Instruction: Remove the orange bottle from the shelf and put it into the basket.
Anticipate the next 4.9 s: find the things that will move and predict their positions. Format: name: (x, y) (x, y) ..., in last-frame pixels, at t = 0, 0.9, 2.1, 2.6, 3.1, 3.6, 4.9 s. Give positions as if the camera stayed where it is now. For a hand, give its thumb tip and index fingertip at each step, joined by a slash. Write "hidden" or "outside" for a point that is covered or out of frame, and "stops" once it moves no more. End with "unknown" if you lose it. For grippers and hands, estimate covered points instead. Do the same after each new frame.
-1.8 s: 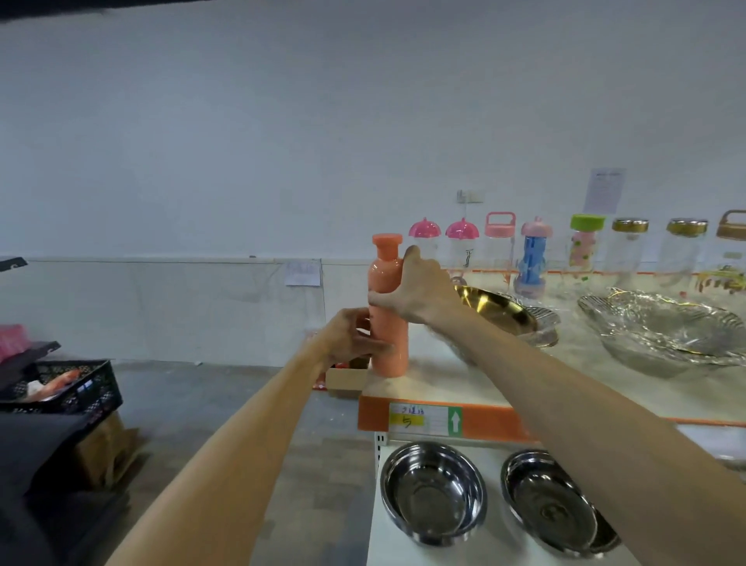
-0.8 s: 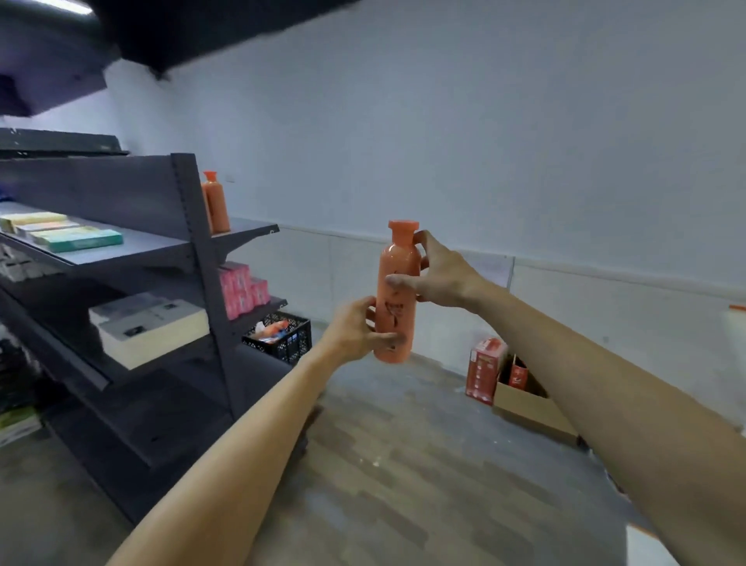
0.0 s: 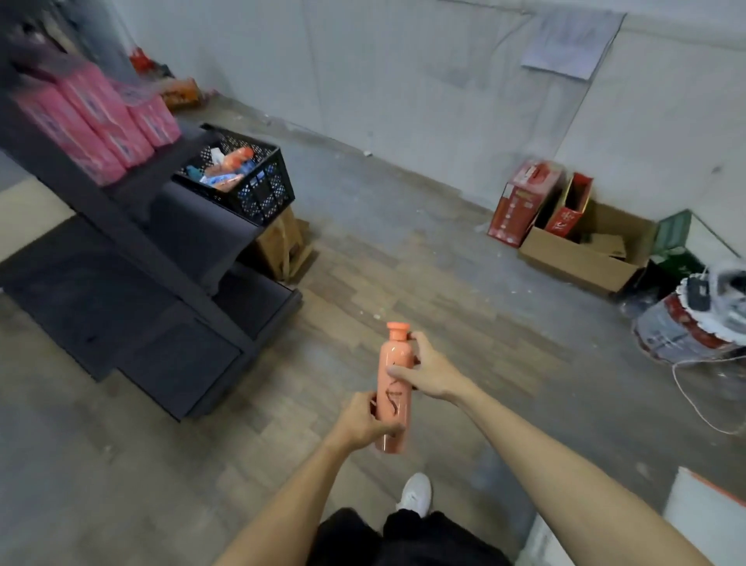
orange shampoo bottle: (394, 389) (388, 173) (324, 51) (267, 49) (204, 44) outside outside
left hand: (401, 429)/(391, 411) (394, 191)/(387, 191) (333, 60)/(326, 66) (279, 54)/(273, 61) (220, 41)/(212, 54) outside outside
right hand: (387, 373)/(401, 343) (384, 157)/(393, 150) (317, 41)/(319, 36) (258, 41)/(256, 39) (196, 35)/(182, 35) outside outside

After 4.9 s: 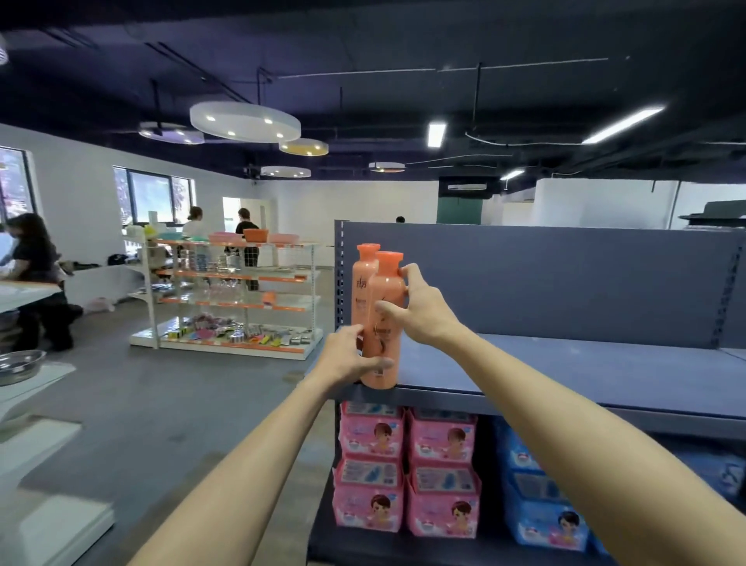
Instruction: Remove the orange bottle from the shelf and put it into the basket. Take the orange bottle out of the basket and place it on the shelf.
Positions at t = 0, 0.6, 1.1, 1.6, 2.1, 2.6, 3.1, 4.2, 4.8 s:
orange shampoo bottle: (384, 322) (362, 307) (362, 303) stops
left hand: (395, 363)/(379, 342) (369, 341)/(356, 324) (369, 335)/(359, 318) (367, 335)/(357, 318) (365, 336)/(353, 322) (369, 356)/(357, 339) (503, 519)/(490, 495) outside outside
right hand: (377, 300)/(394, 278) (356, 292)/(371, 268) (357, 289)/(371, 268) (354, 289)/(369, 269) (356, 292)/(370, 267) (386, 349)/(397, 326) (545, 502)/(539, 469) outside outside

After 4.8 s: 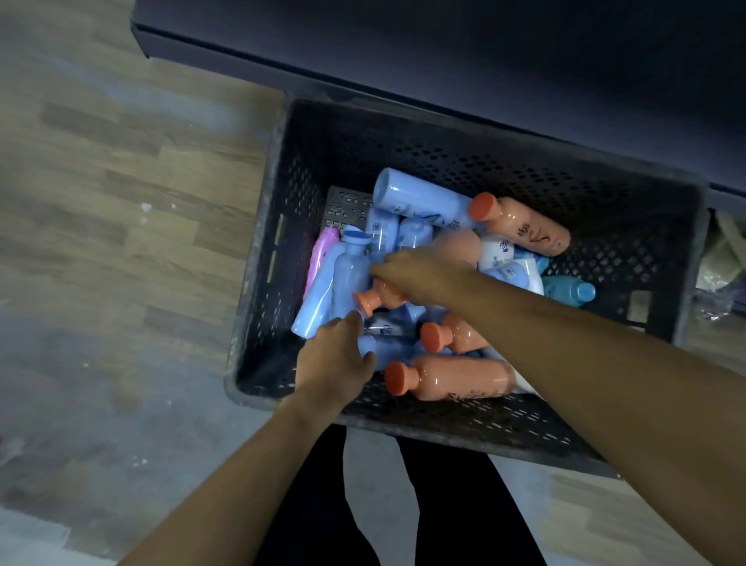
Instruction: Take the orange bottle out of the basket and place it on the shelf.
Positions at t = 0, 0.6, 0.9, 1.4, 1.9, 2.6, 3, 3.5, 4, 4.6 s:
orange shampoo bottle: (420, 271) (415, 243) (363, 24) hidden hidden hidden hidden hidden hidden hidden
left hand: (368, 345)/(359, 328) (383, 350)/(358, 302) (400, 278)/(299, 232) unknown
right hand: (394, 290)/(381, 278) (391, 255)/(422, 197) unknown

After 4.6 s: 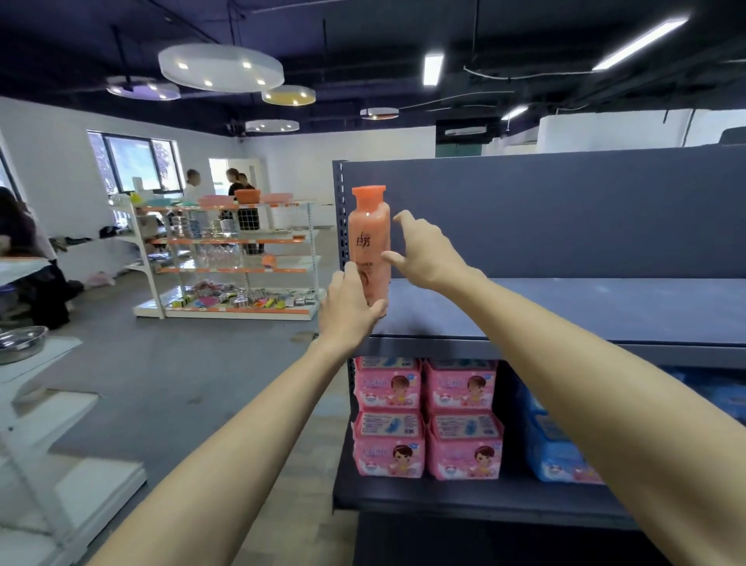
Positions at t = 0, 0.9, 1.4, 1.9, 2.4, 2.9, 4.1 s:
orange shampoo bottle: outside outside outside outside outside outside (567, 543)
left hand: (387, 301)/(362, 280) (612, 564)/(577, 540) outside outside outside outside outside
right hand: (384, 255)/(398, 226) (613, 528)/(606, 496) outside outside outside outside (565, 545)/(558, 499)

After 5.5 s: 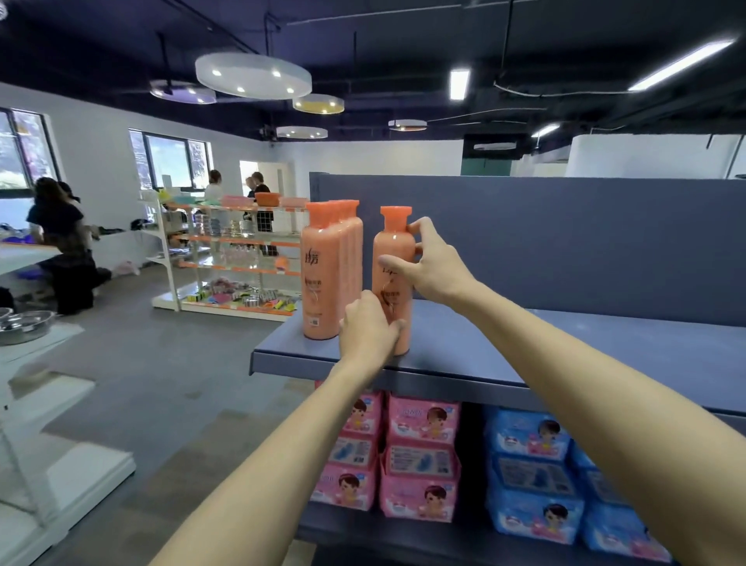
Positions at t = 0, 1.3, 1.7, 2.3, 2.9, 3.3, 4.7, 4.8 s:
orange shampoo bottle: (393, 281) (385, 248) stops
left hand: (402, 318)/(377, 309) (383, 284)/(369, 273) (383, 284)/(365, 270) (418, 287)/(398, 269) outside/(571, 542) outside outside outside
right hand: (382, 257)/(404, 240) (374, 248)/(390, 225) (376, 244)/(394, 220) (426, 254)/(435, 227) (629, 565)/(618, 503) outside outside outside

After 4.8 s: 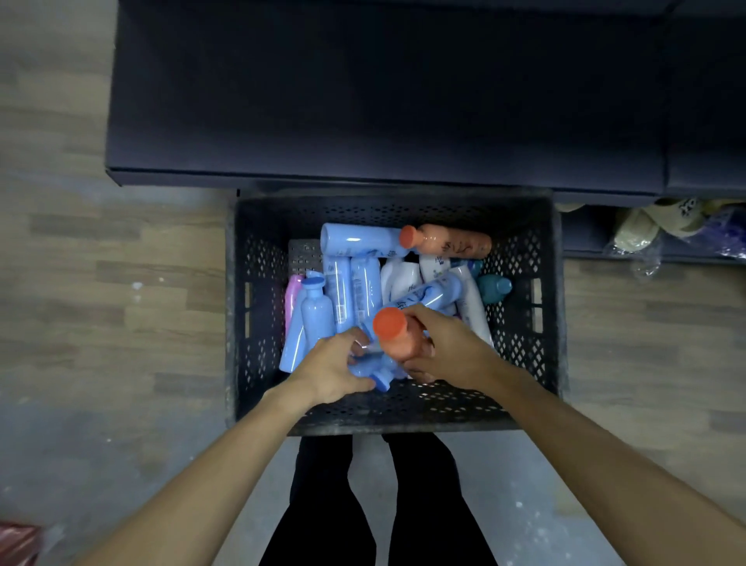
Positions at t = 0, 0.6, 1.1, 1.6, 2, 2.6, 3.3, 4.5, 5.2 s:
orange shampoo bottle: (403, 336) (345, 155) hidden hidden hidden hidden hidden hidden hidden
left hand: (375, 384)/(369, 349) (378, 309)/(353, 237) unknown
right hand: (403, 364)/(399, 323) (363, 195)/(381, 49) unknown

